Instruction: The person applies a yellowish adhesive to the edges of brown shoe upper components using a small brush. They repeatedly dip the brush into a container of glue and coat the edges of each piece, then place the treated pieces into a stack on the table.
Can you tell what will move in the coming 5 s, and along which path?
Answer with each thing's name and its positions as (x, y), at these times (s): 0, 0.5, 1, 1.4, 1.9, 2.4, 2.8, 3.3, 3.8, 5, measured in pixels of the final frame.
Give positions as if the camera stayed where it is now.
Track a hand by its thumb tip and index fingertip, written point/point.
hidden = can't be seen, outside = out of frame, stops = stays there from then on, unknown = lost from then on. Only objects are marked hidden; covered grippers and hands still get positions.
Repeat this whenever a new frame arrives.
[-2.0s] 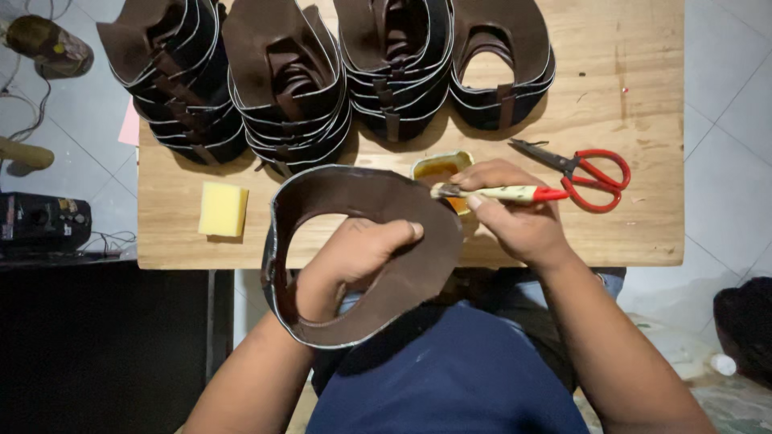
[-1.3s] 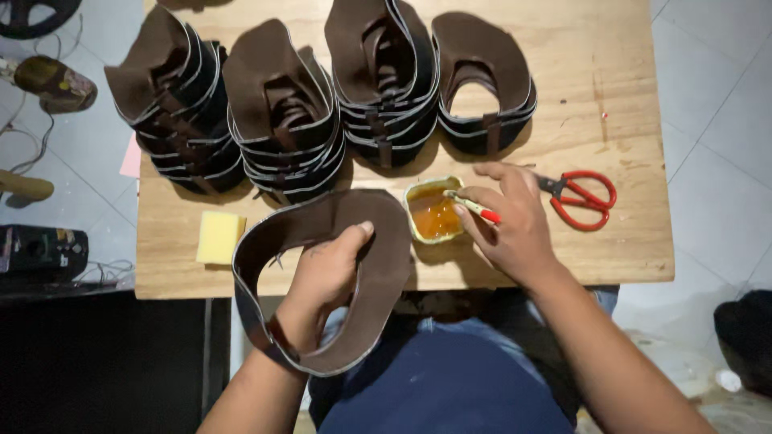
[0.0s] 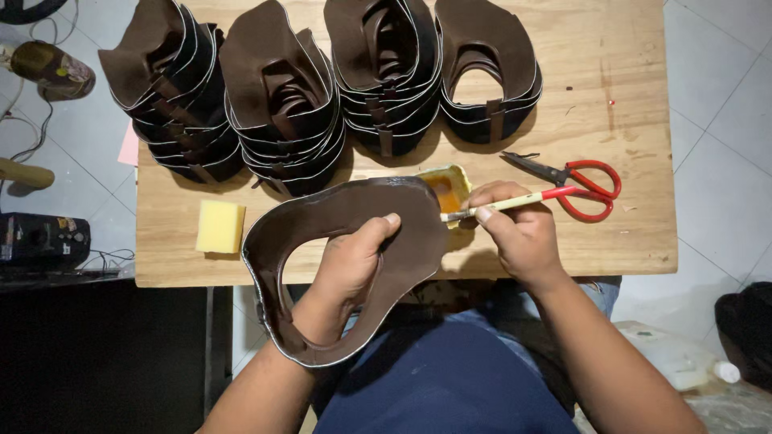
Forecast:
small brush with red-tipped handle: (508, 204) (521, 209) (512, 205) (507, 215) (504, 197) (459, 195) (502, 197) (515, 189) (503, 200) (498, 211)
brown and black shoe upper: (345, 268) (341, 259) (346, 265) (353, 265) (362, 275) (386, 278) (364, 254) (390, 254) (393, 239) (391, 248)
left hand: (392, 218)/(405, 214) (398, 225)/(415, 226) (390, 219)/(409, 223) (393, 213)/(410, 212) (410, 225)/(429, 229) (408, 277)/(407, 256) (393, 244)/(393, 253) (417, 247)/(423, 224) (415, 230)/(421, 203) (416, 254)/(418, 238)
right hand: (481, 212)/(476, 203) (491, 214)/(484, 209) (481, 209)/(476, 203) (477, 215)/(473, 204) (474, 200)/(470, 187) (446, 204)/(452, 191) (480, 207)/(478, 207) (489, 194)/(483, 186) (477, 206)/(473, 201) (476, 219)/(468, 210)

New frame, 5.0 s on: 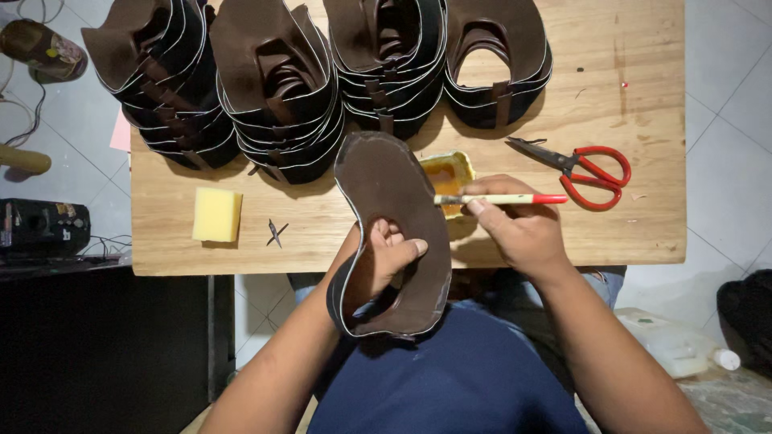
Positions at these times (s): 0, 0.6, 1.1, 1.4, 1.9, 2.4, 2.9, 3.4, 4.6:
small brush with red-tipped handle: (502, 199) (500, 195) (501, 186) (495, 211) (502, 222) (496, 195) (486, 231) (478, 248) (518, 167)
brown and black shoe upper: (391, 237) (387, 229) (384, 226) (382, 216) (381, 201) (391, 201) (379, 183) (377, 181) (372, 206)
left hand: (417, 244)/(419, 227) (420, 239)/(413, 231) (409, 222)/(410, 219) (405, 205)/(411, 200) (399, 187)/(398, 187) (412, 203)/(417, 185) (389, 161)/(388, 144) (388, 160)/(379, 137) (382, 197)/(385, 190)
right hand: (479, 208)/(471, 198) (474, 204)/(468, 193) (477, 191)/(473, 178) (471, 213)/(465, 205) (474, 222)/(471, 212) (470, 197)/(469, 183) (460, 235)/(459, 218) (452, 241)/(452, 225) (514, 153)/(515, 130)

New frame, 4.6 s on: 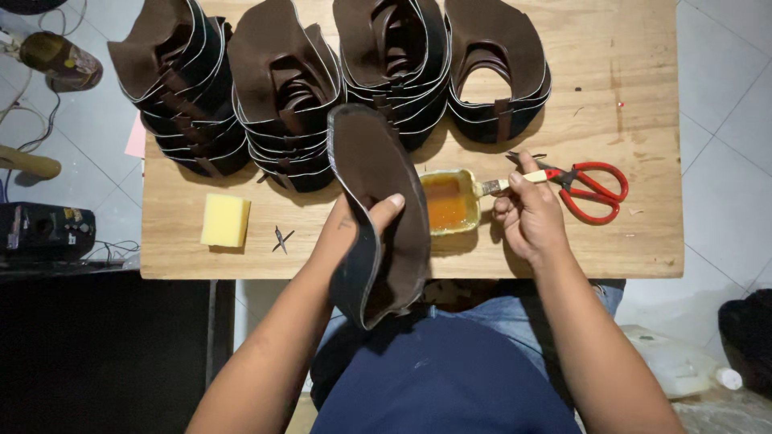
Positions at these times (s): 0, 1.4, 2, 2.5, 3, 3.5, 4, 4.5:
small brush with red-tipped handle: (519, 181) (500, 185) stops
brown and black shoe upper: (378, 215) outside outside outside outside outside stops
left hand: (387, 207)/(390, 200) (382, 231)/(390, 192) (392, 250)/(399, 207) (391, 251)/(401, 208) (391, 252)/(399, 209) (392, 251)/(401, 208) (386, 245)/(394, 198) (383, 236)/(389, 188)
right hand: (515, 167)/(516, 145) (376, 3)/outside outside outside outside outside outside (494, 120)/(492, 67)

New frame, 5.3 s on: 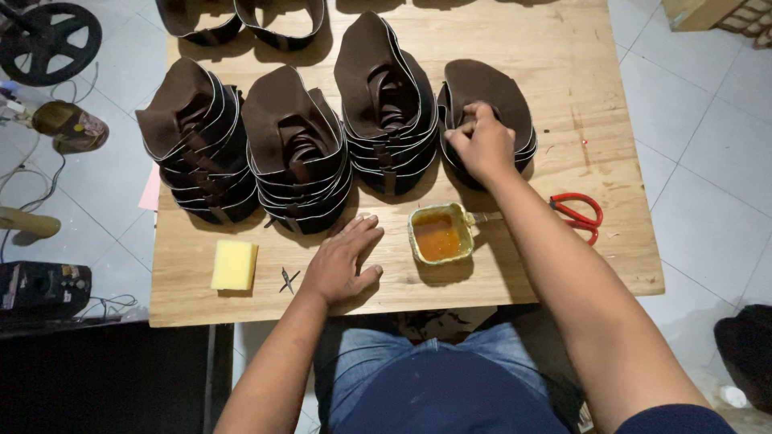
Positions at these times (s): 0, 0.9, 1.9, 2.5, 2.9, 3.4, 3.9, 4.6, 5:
small brush with red-tipped handle: (485, 217) (485, 217) (483, 220) (472, 231) (505, 220) (496, 216) (499, 224) (482, 243) (485, 247)
brown and black shoe upper: (487, 112) (358, 253) (357, 239) (359, 255) (368, 257) (393, 253) (393, 252) (393, 251) (379, 245)
left hand: (382, 266)/(385, 223) (404, 249)/(408, 232) (387, 257)/(381, 254) (376, 248)/(381, 263) (401, 250)/(396, 257) (425, 260)/(411, 265) (427, 256)/(414, 256) (419, 249)/(427, 236) (413, 244)/(412, 227)
right hand: (440, 121)/(462, 95) (473, 246)/(476, 250) (468, 224)/(464, 217) (457, 245)/(463, 234) (480, 236)/(474, 230) (468, 228)/(467, 218) (470, 234)/(470, 223) (458, 259)/(457, 249) (461, 263)/(460, 252)

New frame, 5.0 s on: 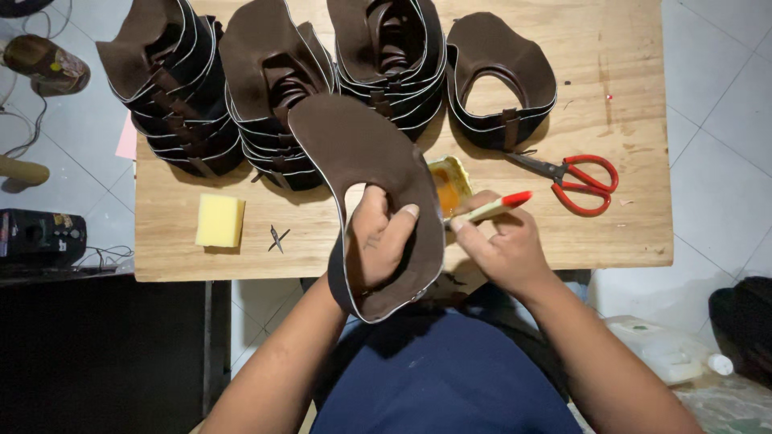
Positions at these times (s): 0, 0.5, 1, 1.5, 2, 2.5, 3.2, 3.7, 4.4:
small brush with red-tipped handle: (489, 211) (498, 214) (488, 220) (467, 238) (484, 210) (449, 187) (486, 207) (475, 199) (473, 205)
brown and black shoe upper: (374, 205) (380, 205) (391, 194) (386, 205) (371, 209) (321, 192) (363, 207) (379, 200) (430, 249)
left hand: (411, 205)/(410, 187) (407, 206)/(410, 220) (407, 207)/(405, 193) (405, 214)/(403, 197) (414, 218)/(426, 222) (370, 219)/(361, 193) (408, 204)/(417, 199) (407, 208)/(410, 186) (403, 210)/(401, 186)
right hand: (461, 227)/(461, 215) (464, 220)/(465, 205) (457, 229)/(458, 212) (444, 249)/(444, 237) (452, 212)/(457, 193) (439, 200)/(445, 188) (461, 216)/(460, 203) (450, 206)/(449, 195) (454, 217)/(450, 202)

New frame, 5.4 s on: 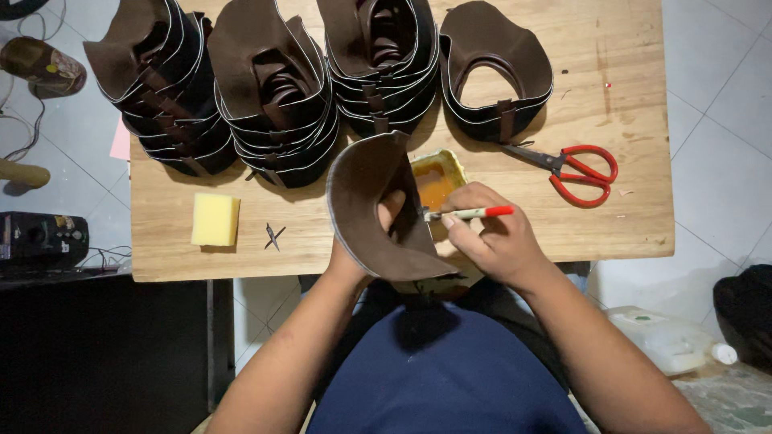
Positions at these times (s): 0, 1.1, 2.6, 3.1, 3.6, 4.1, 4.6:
small brush with red-tipped handle: (469, 213) (476, 199) (485, 187) (481, 195) (474, 197) stops
brown and black shoe upper: (384, 211) (400, 234) (354, 247) (395, 248) (396, 247) (415, 229) (389, 240)
left hand: (402, 198)/(397, 181) (404, 204)/(405, 178) (388, 215)/(394, 200) (412, 193)/(404, 167) (410, 182)/(397, 160) (412, 193)/(415, 188) (401, 188)/(395, 165)
right hand: (450, 225)/(447, 214) (450, 211)/(448, 203) (467, 195)/(476, 189) (452, 204)/(452, 191) (452, 210)/(448, 201) (454, 202)/(448, 180) (452, 208)/(449, 201)

